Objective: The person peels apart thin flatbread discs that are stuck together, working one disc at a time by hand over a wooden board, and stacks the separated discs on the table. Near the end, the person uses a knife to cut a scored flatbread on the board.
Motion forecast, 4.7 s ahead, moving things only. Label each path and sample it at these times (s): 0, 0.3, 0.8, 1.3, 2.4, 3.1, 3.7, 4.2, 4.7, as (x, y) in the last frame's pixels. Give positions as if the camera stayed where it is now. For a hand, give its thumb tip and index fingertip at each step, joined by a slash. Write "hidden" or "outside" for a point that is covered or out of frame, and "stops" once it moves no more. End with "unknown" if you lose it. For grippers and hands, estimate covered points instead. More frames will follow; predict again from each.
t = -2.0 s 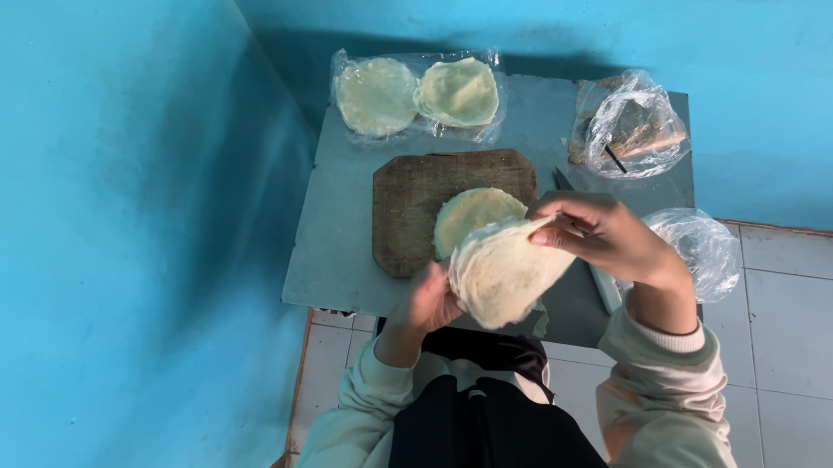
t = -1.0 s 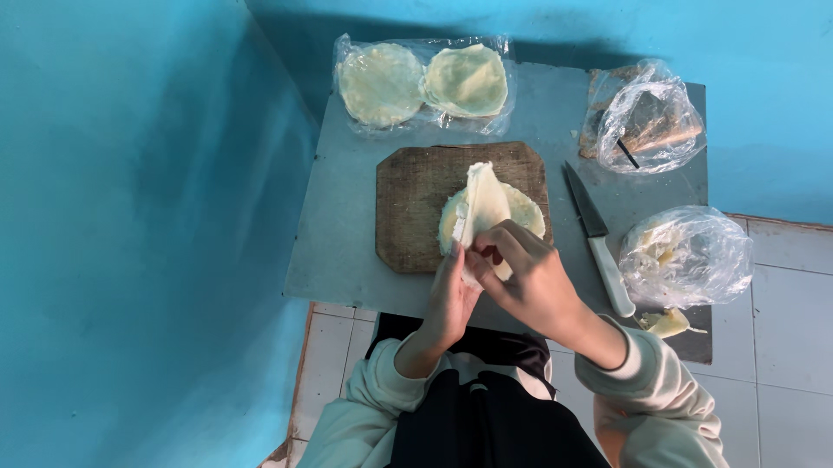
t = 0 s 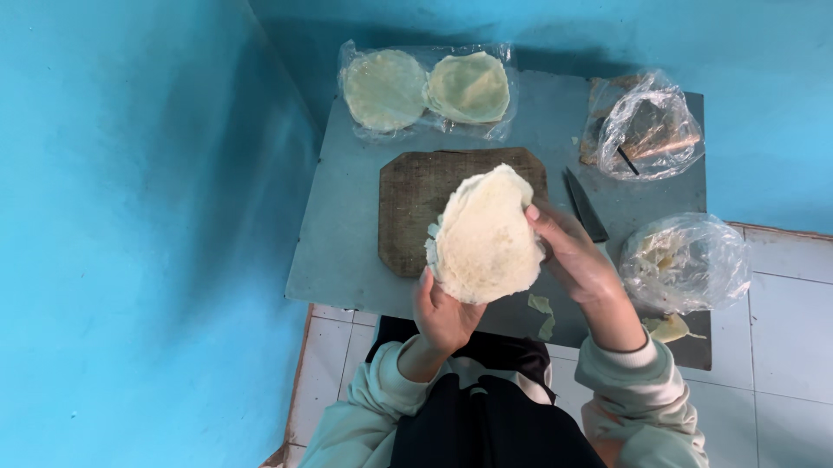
stack of stuck flatbread discs: (485, 235) (511, 234) (483, 233) (467, 218) (451, 214) (455, 219) (451, 224) (444, 241) (447, 235)
left hand: (427, 269)/(465, 234) (456, 266)/(481, 239) (454, 254)/(479, 237) (453, 256)/(477, 230) (453, 246)/(452, 219) (441, 235)/(442, 239) (436, 243)/(437, 245) (424, 231)/(450, 216) (416, 235)/(431, 198)
right hand: (533, 210)/(505, 201) (545, 214)/(539, 194) (496, 229)/(521, 214) (473, 237)/(487, 225) (450, 250)/(471, 224) (467, 246)/(473, 234) (459, 225)/(470, 218) (456, 242)/(462, 232) (468, 225)/(472, 224)

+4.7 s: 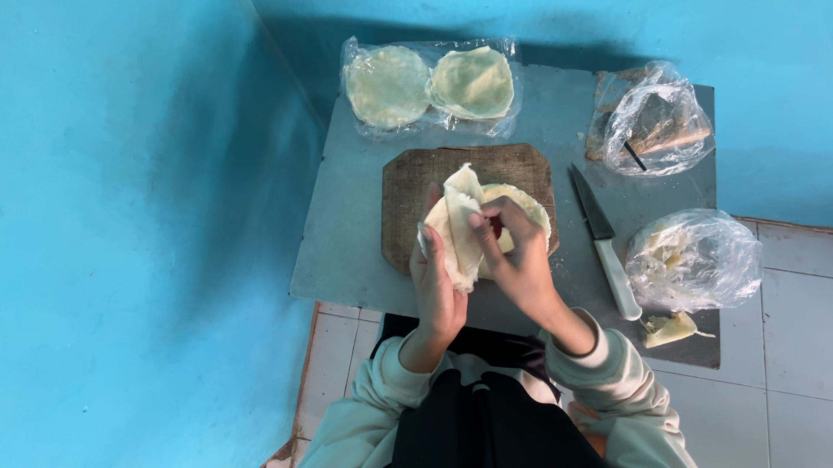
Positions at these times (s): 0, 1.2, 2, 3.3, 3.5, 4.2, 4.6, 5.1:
thin pale flatbread disc: hidden (486, 207) (503, 211) (500, 210) (500, 205) (505, 207) (509, 208) (499, 207)
left hand: (420, 232)/(436, 194) (428, 216)/(463, 192) (422, 221)/(460, 199) (431, 227)/(456, 205) (428, 228)/(449, 204) (446, 225)/(459, 200) (441, 229)/(454, 205) (426, 241)/(442, 213)
right hand: (473, 221)/(477, 220) (500, 180)/(509, 180) (522, 176)/(533, 179) (526, 171)/(532, 178) (533, 172)/(536, 179) (536, 175)/(534, 186) (546, 174)/(545, 183) (532, 187)/(526, 193)

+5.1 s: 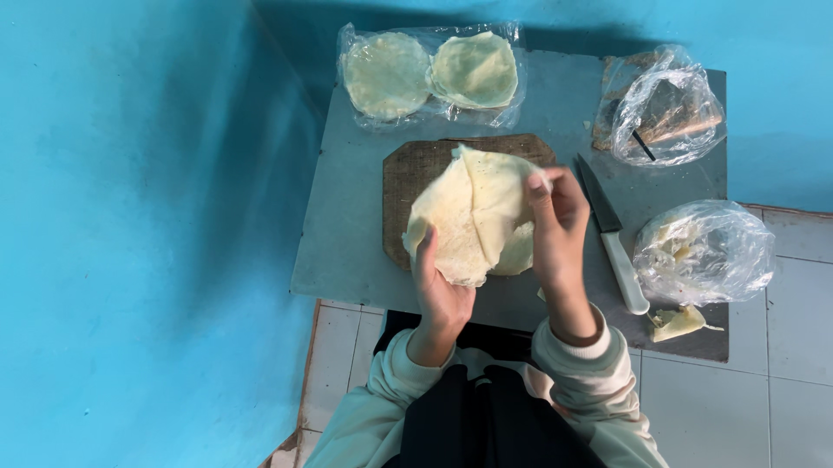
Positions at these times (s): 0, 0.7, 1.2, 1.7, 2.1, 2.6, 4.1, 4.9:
stack of stuck flatbread discs: (453, 224) (457, 231) (444, 224) (434, 219) (490, 248) (493, 239) (485, 236) (487, 238)
thin pale flatbread disc: (501, 198) (503, 219) (491, 210) (481, 207) (521, 217) (525, 219) (524, 191) (556, 180)
left hand: (427, 232)/(444, 203) (448, 218)/(460, 198) (426, 215)/(437, 194) (410, 220)/(428, 194) (429, 229)/(493, 207) (484, 230)/(505, 210) (456, 239)/(479, 217) (444, 246)/(472, 220)
right hand: (535, 177)/(529, 182) (503, 200)/(510, 186) (499, 181)/(515, 167) (503, 192)/(512, 180) (523, 171)/(539, 149) (517, 186)/(523, 155) (551, 164)/(544, 156) (606, 139)/(598, 139)

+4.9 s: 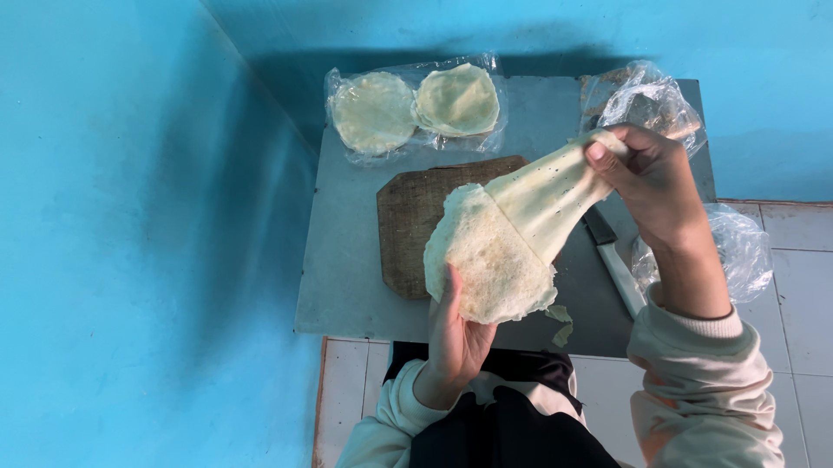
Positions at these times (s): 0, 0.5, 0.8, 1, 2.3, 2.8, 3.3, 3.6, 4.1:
stack of stuck flatbread discs: (487, 257) (491, 258) (490, 256) (488, 254) (399, 242) (399, 243) (402, 243) (425, 242) (471, 246)
thin pale flatbread disc: (549, 195) (568, 183) (573, 176) (587, 169) (500, 258) (494, 252) (496, 249) (488, 240) (488, 240)
left hand: (445, 269)/(471, 241) (443, 271)/(470, 242) (440, 267)/(467, 239) (438, 266)/(467, 240) (358, 265)/(372, 231) (357, 265)/(372, 232) (360, 265)/(375, 231) (384, 262)/(404, 230) (412, 260)/(452, 233)
right hand: (593, 151)/(585, 151) (619, 131)/(608, 130) (630, 124)/(616, 126) (638, 116)/(624, 122) (510, 241)/(496, 226) (502, 224)/(499, 213) (503, 216)/(505, 196) (500, 227)/(508, 204) (520, 255)/(531, 240)

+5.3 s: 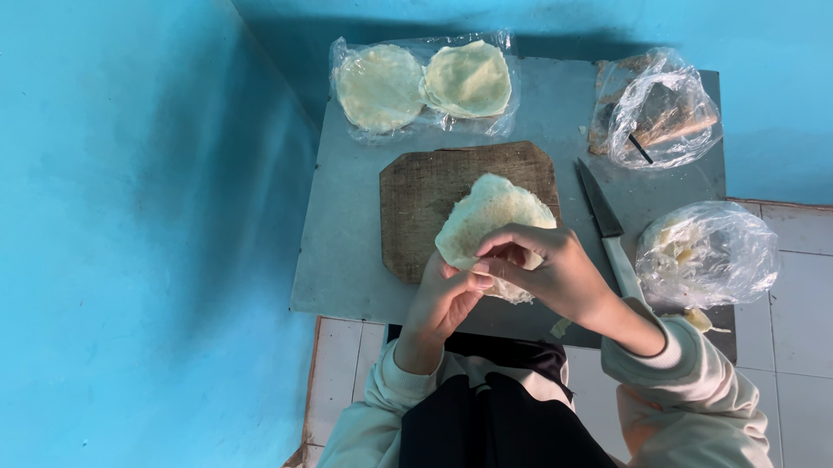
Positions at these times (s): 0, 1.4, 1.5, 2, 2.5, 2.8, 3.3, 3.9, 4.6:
stack of stuck flatbread discs: (492, 227) (526, 253) (540, 261) (540, 289) (562, 326) (545, 275) (493, 223) (470, 222) (475, 212)
left hand: (485, 279)/(489, 228) (416, 241)/(502, 248) (421, 245)/(507, 256) (460, 248)/(513, 256) (458, 258)/(546, 296) (489, 235)/(525, 239) (453, 243)/(504, 244) (460, 238)/(499, 226) (477, 259)/(488, 233)
right hand: (486, 270)/(483, 255) (554, 226)/(551, 207) (563, 228)/(555, 206) (555, 254)/(537, 235) (554, 292)/(537, 289) (513, 238)/(503, 209) (481, 286)/(493, 255) (482, 281)/(489, 256) (490, 258)/(487, 242)

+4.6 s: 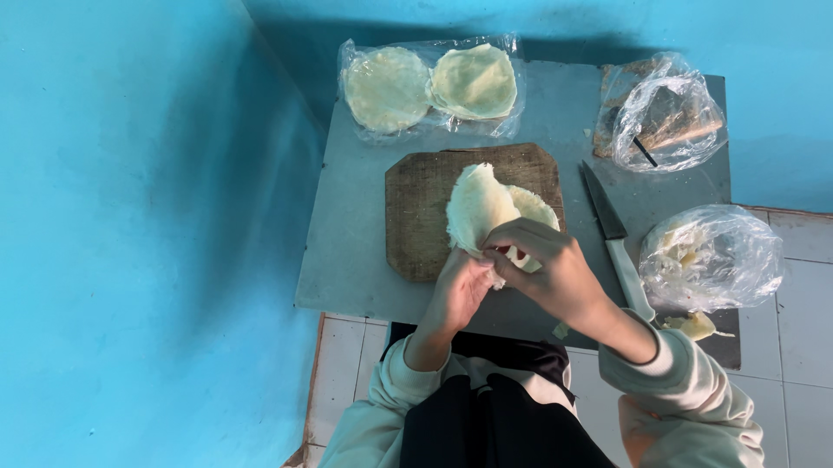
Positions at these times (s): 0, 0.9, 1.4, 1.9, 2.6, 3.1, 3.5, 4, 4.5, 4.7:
stack of stuck flatbread discs: (479, 214) (471, 209) (465, 211) (463, 207) (472, 215) (472, 217) (475, 220) (471, 218) (462, 227) (458, 228)
left hand: (481, 262)/(492, 236) (475, 267)/(496, 245) (494, 269)/(503, 240) (491, 271)/(499, 228) (442, 239)/(479, 222) (453, 247)/(477, 216) (446, 238)/(475, 214) (457, 240)/(481, 218) (435, 237)/(463, 214) (429, 237)/(456, 210)
right hand: (494, 260)/(490, 244) (476, 263)/(479, 246) (476, 252)/(482, 240) (478, 245)/(483, 236) (473, 240)/(477, 240) (488, 210)/(487, 218) (486, 219)/(482, 228) (484, 214)/(489, 218) (485, 213)/(488, 214) (493, 210)/(495, 213)

